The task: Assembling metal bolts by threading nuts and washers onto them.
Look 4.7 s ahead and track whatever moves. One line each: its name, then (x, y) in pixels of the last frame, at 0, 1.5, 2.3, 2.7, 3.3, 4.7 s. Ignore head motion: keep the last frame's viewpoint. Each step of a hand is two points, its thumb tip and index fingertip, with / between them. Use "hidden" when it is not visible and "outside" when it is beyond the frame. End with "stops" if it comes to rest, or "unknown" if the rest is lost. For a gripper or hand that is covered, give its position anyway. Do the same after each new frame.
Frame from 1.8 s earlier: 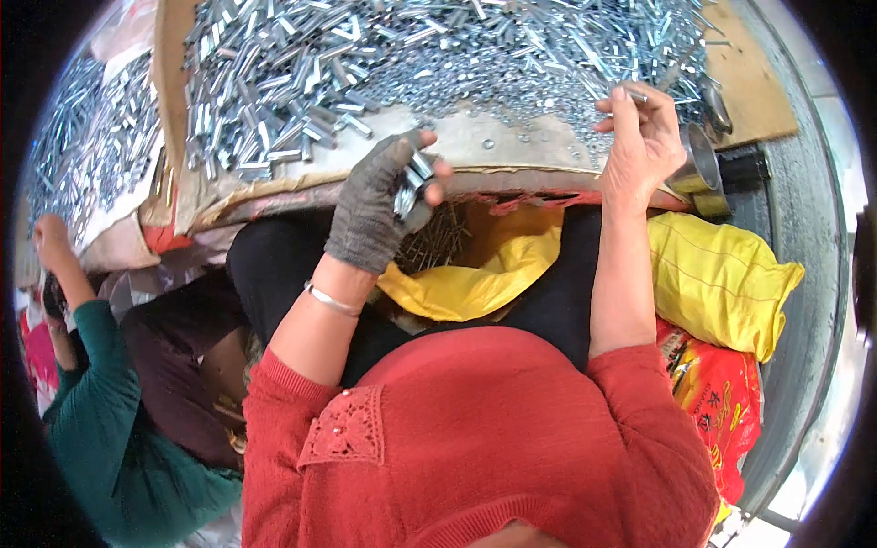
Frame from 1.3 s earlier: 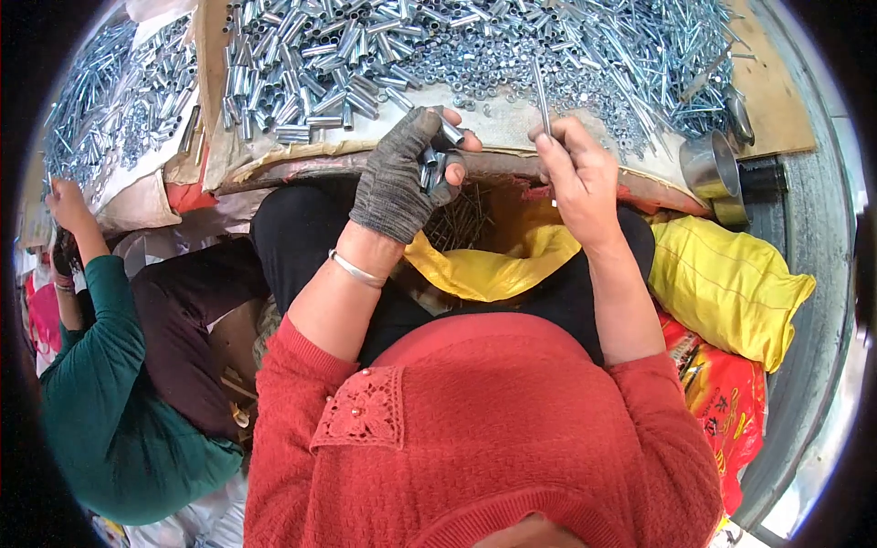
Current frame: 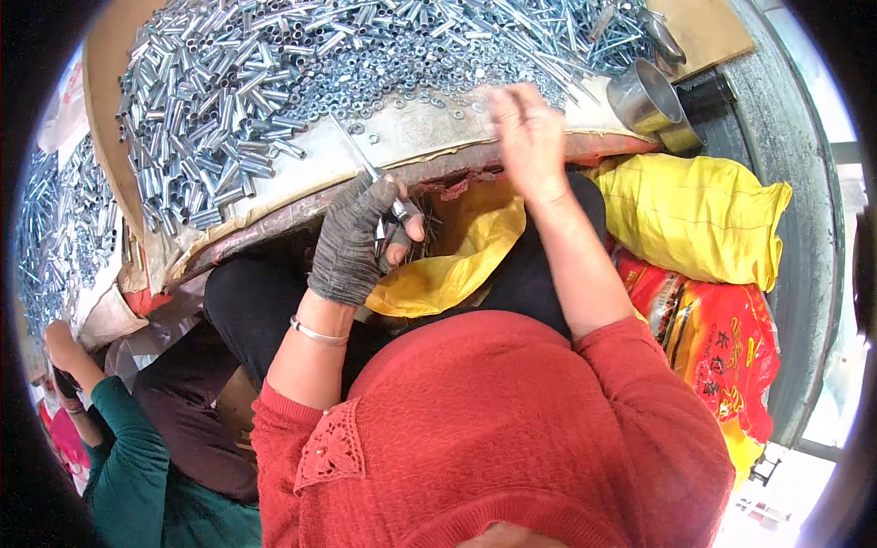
long steel bolt: (370, 167) (382, 165) (394, 164) (403, 167) (416, 163) (374, 127)
handful of metal sleeves: (392, 222) (401, 222) (407, 227) (413, 230) hidden hidden
left hand: (387, 179)/(403, 194) (410, 182)/(413, 203) (420, 198)/(420, 209) (428, 200)/(424, 217) (427, 216)/(418, 228) (399, 188)/(383, 194)
right hand: (485, 103)/(487, 107) (481, 106)/(485, 98) (482, 123)/(486, 111) (458, 128)/(466, 119) (464, 127)/(467, 120) (386, 93)/(386, 90)

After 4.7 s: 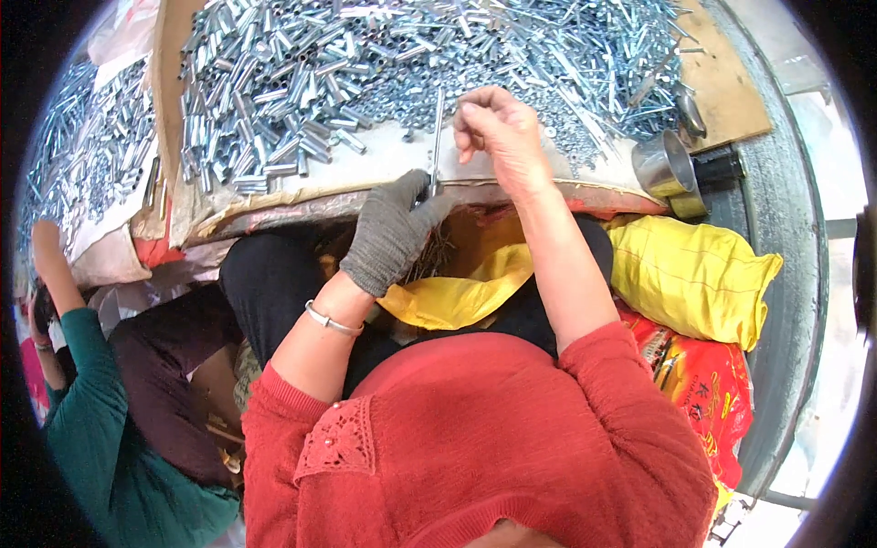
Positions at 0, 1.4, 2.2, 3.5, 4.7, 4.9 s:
long steel bolt: (437, 142) (477, 166) (467, 241) hidden hidden hidden
long steel bolt: hidden hidden hidden (515, 149) (493, 156) (481, 180)
handful of metal sleeves: hidden hidden hidden (417, 200) (379, 183) (379, 183)
left hand: (451, 204)/(431, 206) (460, 210)/(443, 208) (445, 239)/(442, 230) (420, 177)/(450, 165) (369, 151)/(382, 154) (370, 152)/(384, 153)
right hand: (458, 114)/(456, 111) (513, 133)/(479, 143) (531, 135)/(530, 139) (583, 136)/(568, 129) (546, 183)/(536, 209) (552, 203)/(546, 227)

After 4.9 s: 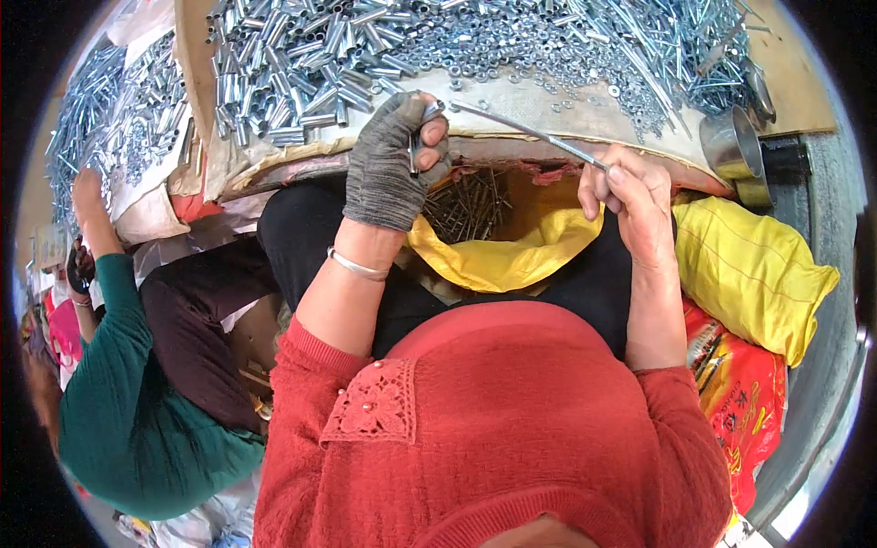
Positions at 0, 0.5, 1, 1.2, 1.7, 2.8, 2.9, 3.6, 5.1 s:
long steel bolt: (534, 134) (531, 152) (460, 132) (475, 124) (483, 126) (529, 155) (528, 151) (516, 123) (545, 139)
handful of metal sleeves: (422, 133) (431, 143) (478, 184) (491, 173) (496, 181) hidden hidden hidden hidden
small metal washer: hidden hidden hidden hidden hidden (564, 134) (556, 130) (502, 151) (505, 159)
left hand: (412, 101)/(427, 102) (441, 110)/(446, 116) (487, 140)/(491, 159) (510, 155)/(501, 171) (515, 161)/(509, 177) (512, 187)/(498, 178) (512, 184)/(498, 176) (505, 177)/(491, 172) (495, 171)/(484, 164)
right hand: (611, 166)/(603, 192) (598, 186)/(599, 214) (533, 126)/(530, 136) (581, 95)/(579, 88) (587, 94)/(589, 88) (590, 113)/(554, 118) (584, 103)/(543, 111) (549, 68)/(535, 59) (552, 117)/(521, 112)

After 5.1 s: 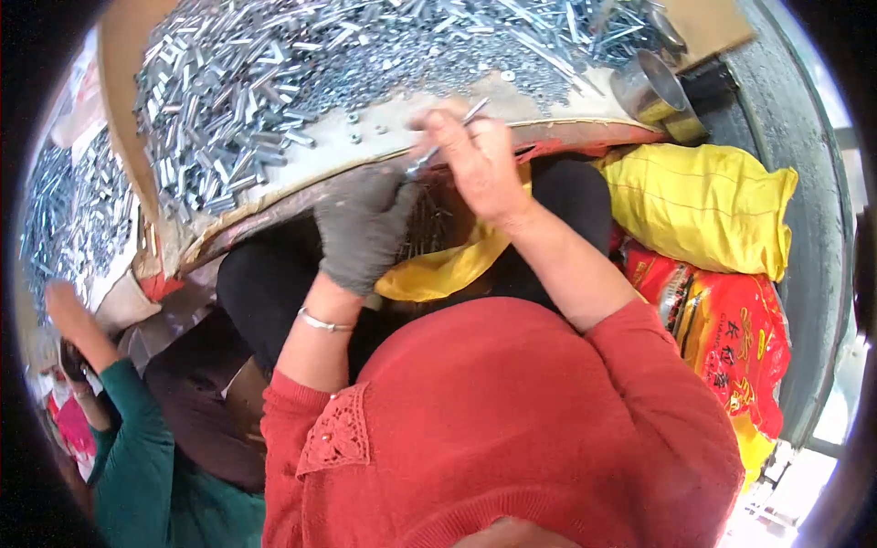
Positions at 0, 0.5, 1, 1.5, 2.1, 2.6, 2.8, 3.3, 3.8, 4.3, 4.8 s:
long steel bolt: (441, 142) (442, 151) (451, 156) (454, 225) hidden hidden hidden hidden hidden hidden hidden
small metal washer: (414, 173) (418, 175) (431, 180) hidden hidden hidden hidden hidden hidden hidden hidden
full yellow woven sack: (699, 208) (699, 208) (699, 208) (699, 208) (699, 208) (699, 208) (699, 208) (686, 206) (690, 218) (691, 202) (673, 180)
left hand: (407, 187)/(396, 183) (422, 191)/(406, 192) (431, 197)/(418, 193) (412, 250)/(400, 235) (254, 250)/(244, 243) (249, 265)/(241, 255) (249, 274)/(242, 261) (241, 296)/(236, 285) (217, 315)/(207, 307) (219, 243)/(215, 245) (275, 192)/(293, 190)
right hand: (432, 121)/(411, 126) (428, 131)/(426, 149) (439, 142)/(434, 148) (507, 236)/(499, 222) (564, 329)/(564, 323) (697, 228)/(705, 218) (724, 175)/(736, 158) (761, 184)/(757, 166) (761, 188)/(755, 183) (736, 156)/(733, 162) (732, 149)/(728, 156)

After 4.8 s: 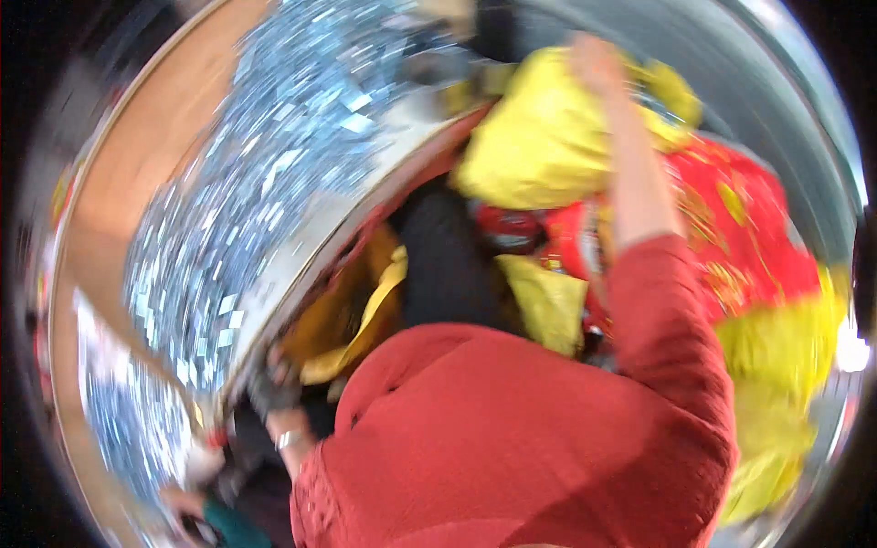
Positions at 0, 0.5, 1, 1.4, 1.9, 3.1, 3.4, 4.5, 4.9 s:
long steel bolt: hidden hidden (377, 127) (377, 127) (392, 122) (325, 279) (327, 278) (322, 278) (308, 278)
handful of metal sleeves: hidden hidden hidden hidden (265, 301) (303, 297) (308, 297) (313, 294) (344, 295)
full yellow woven sack: (562, 126) (574, 130) (592, 136) stops
left hand: (255, 343)/(266, 336) (233, 348)/(233, 347) (235, 329)/(236, 320) (224, 305)/(219, 295) (244, 291)/(253, 283) (286, 295)/(301, 277) (296, 293)/(309, 273) (304, 291)/(317, 272) (336, 281)/(349, 277)

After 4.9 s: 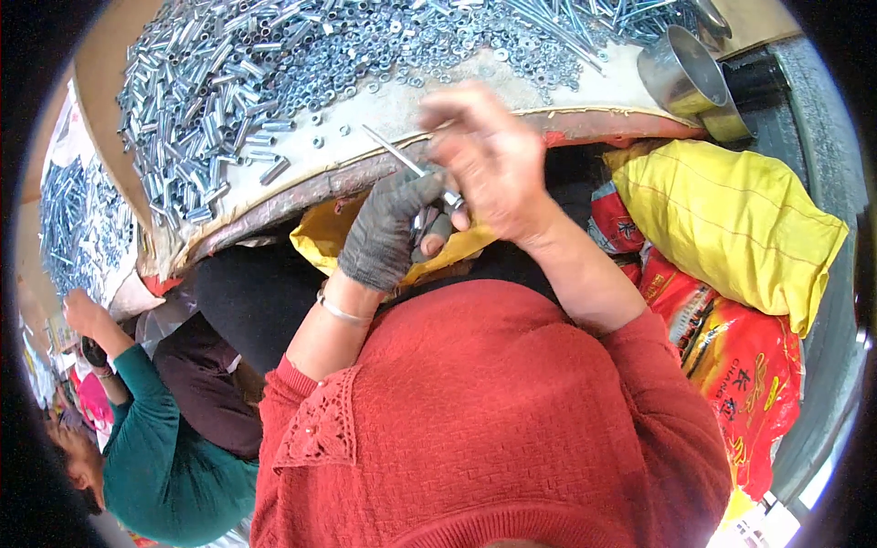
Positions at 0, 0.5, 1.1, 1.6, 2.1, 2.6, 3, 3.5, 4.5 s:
long steel bolt: (411, 166) (383, 162) (452, 174) (485, 207) (402, 157) (404, 156) (406, 157) (381, 154) (357, 142)
handful of metal sleeves: (436, 208) (393, 222) (423, 235) hidden hidden hidden hidden hidden hidden
small metal washer: hidden hidden hidden (501, 147) (411, 197) (413, 189) (418, 192) (404, 188) (380, 173)
left hand: (439, 186)/(453, 187) (411, 189)/(409, 201) (453, 221)/(445, 213) (477, 251)/(470, 256) (428, 205)/(429, 216) (422, 207)/(417, 217) (429, 216)/(427, 226) (414, 208)/(417, 199) (401, 188)/(404, 205)
right hand: (432, 140)/(435, 101) (470, 81)/(476, 78) (482, 77)/(486, 76) (506, 144)/(507, 146) (456, 82)/(452, 67) (431, 100)/(428, 97) (430, 101)/(422, 96) (329, 138)/(325, 129) (394, 63)/(394, 48)

